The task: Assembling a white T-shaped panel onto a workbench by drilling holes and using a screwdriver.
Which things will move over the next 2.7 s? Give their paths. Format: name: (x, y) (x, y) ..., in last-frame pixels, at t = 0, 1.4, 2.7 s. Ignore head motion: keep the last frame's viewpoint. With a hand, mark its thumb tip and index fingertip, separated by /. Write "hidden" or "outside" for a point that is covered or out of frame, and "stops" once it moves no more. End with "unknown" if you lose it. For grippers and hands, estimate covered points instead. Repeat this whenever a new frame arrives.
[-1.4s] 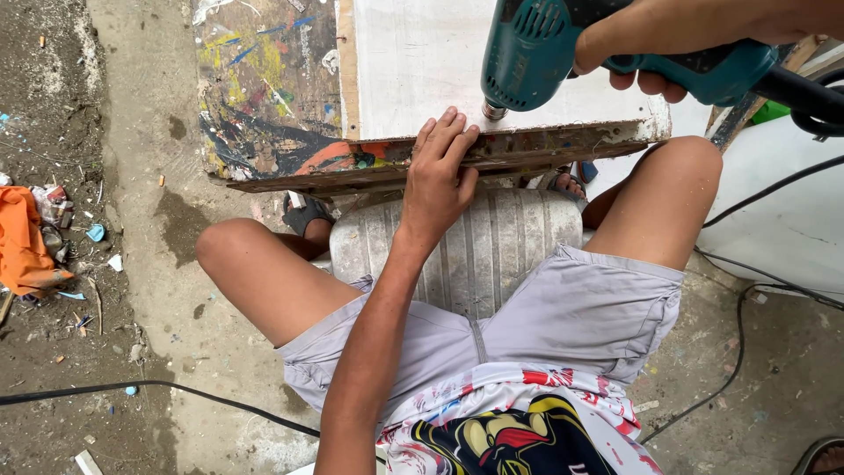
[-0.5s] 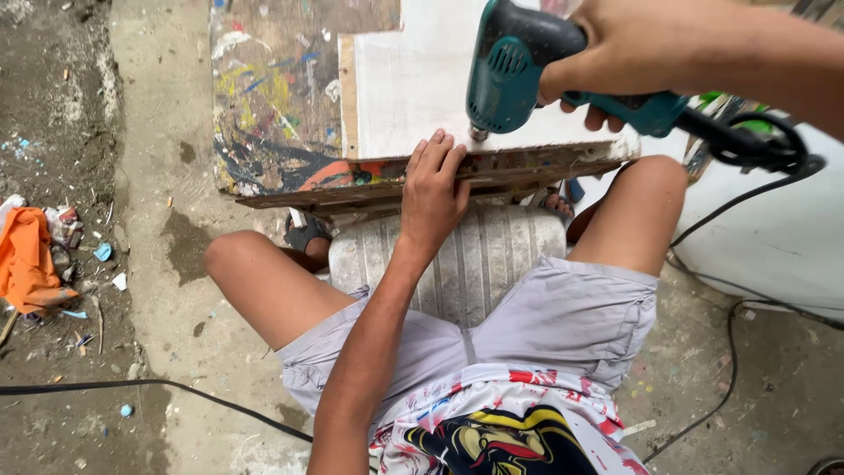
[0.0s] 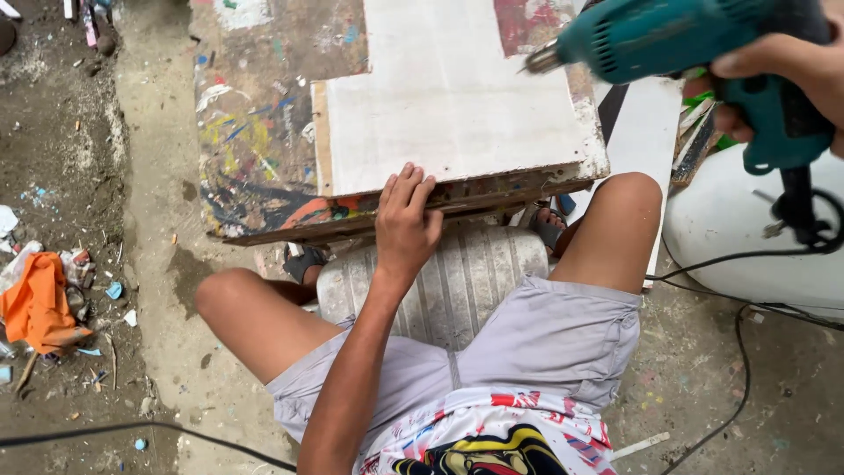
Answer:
teal electric drill: (712, 59) (654, 143) (589, 154)
left hand: (427, 209)/(432, 180) (350, 289)/(335, 266) (431, 200)/(429, 187)
right hand: (716, 64)/(691, 70) (649, 153)/(628, 155) (441, 198)/(431, 182)

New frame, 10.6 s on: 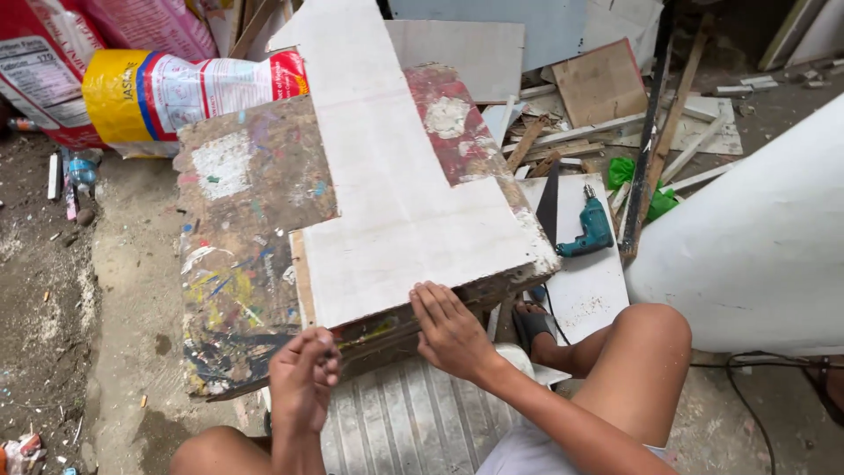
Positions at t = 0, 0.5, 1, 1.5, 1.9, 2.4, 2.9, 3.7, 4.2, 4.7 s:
bunch of small dark screws: (324, 355) (451, 346) (477, 328) (480, 323) (457, 325) (432, 337) (399, 345) stops
small dark screw: hidden hidden hidden hidden (486, 305) (474, 310) (533, 250) stops
left hand: (328, 338)/(327, 339) (453, 335)/(450, 339) (478, 318)/(480, 319) (479, 317)/(479, 311) (462, 326)/(460, 316) (432, 339)/(434, 327) (401, 346)/(408, 338) stops
right hand: (420, 333)/(410, 294) (490, 338)/(480, 322) (528, 314)/(522, 295) (516, 311)/(507, 293) (496, 311)/(489, 303) (478, 312)/(471, 308) (534, 251)/(533, 243) stops

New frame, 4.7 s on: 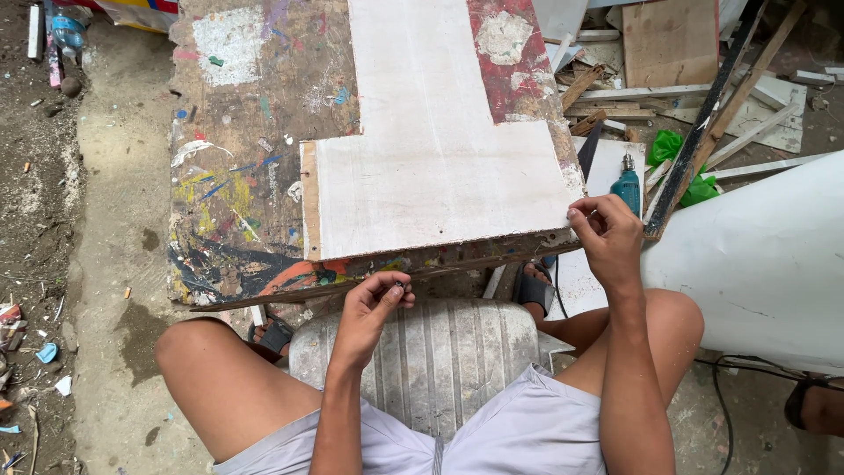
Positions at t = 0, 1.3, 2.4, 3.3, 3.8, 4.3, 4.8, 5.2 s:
bunch of small dark screws: (405, 286) (393, 280) (369, 279) (293, 247) (304, 245) hidden hidden hidden
small dark screw: hidden (456, 228) (432, 230) (438, 228) hidden hidden hidden hidden
left hand: (399, 285)/(408, 278) (397, 287)/(395, 272) (371, 283)/(369, 269) (294, 252)/(287, 244) (305, 245)/(309, 239) (311, 247)/(314, 236) (305, 253)/(312, 238) (317, 244)/(309, 248)
right hand: (573, 208)/(573, 207) (469, 233)/(457, 226) (431, 220)/(433, 221) (440, 231)/(439, 226) (434, 229)/(443, 230) (428, 223)/(450, 236) (438, 229)/(454, 243) (433, 228)/(450, 233)

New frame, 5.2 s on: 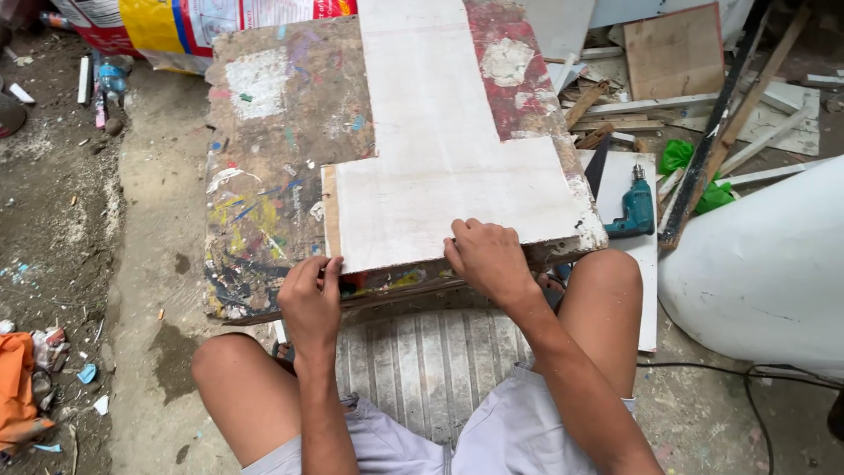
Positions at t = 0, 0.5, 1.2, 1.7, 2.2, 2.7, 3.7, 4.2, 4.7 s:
red-handled screwdriver: hidden hidden hidden hidden hidden (670, 244) (660, 255) (656, 259) (755, 221)
white rectangular board: (630, 245) (630, 245) (630, 245) (630, 245) (607, 241) (611, 235) (600, 250) stops
right hand: (446, 240)/(463, 244) (449, 241)/(457, 259) (646, 222)/(650, 251) (623, 271)/(628, 282) (643, 277)/(658, 285) (658, 267)/(660, 275) (648, 274)/(646, 274) (655, 274)/(661, 279) (764, 229)/(781, 226)

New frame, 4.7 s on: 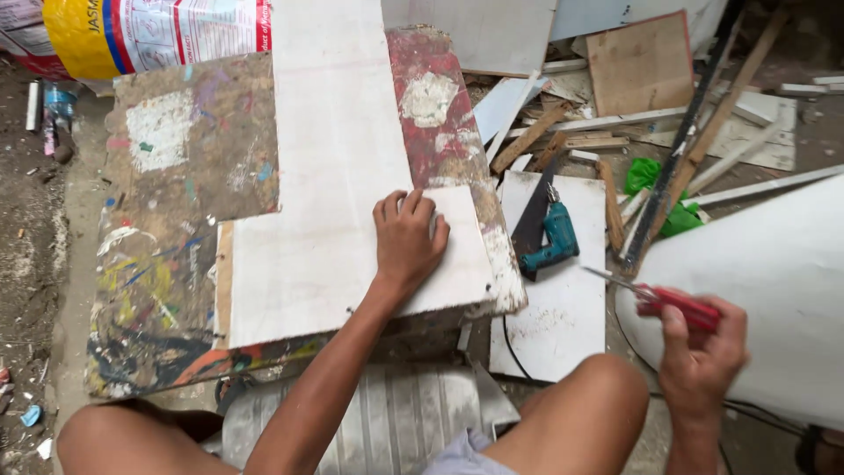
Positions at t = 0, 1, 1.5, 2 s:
red-handled screwdriver: (659, 300) (506, 291) (491, 279) (488, 276)
left hand: (441, 220)/(434, 210) (478, 297)/(485, 282) (479, 302)/(488, 286) (481, 301)/(491, 285)
right hand: (672, 307)/(691, 303) (516, 286)/(527, 269) (473, 259)/(516, 251) (466, 250)/(535, 274)

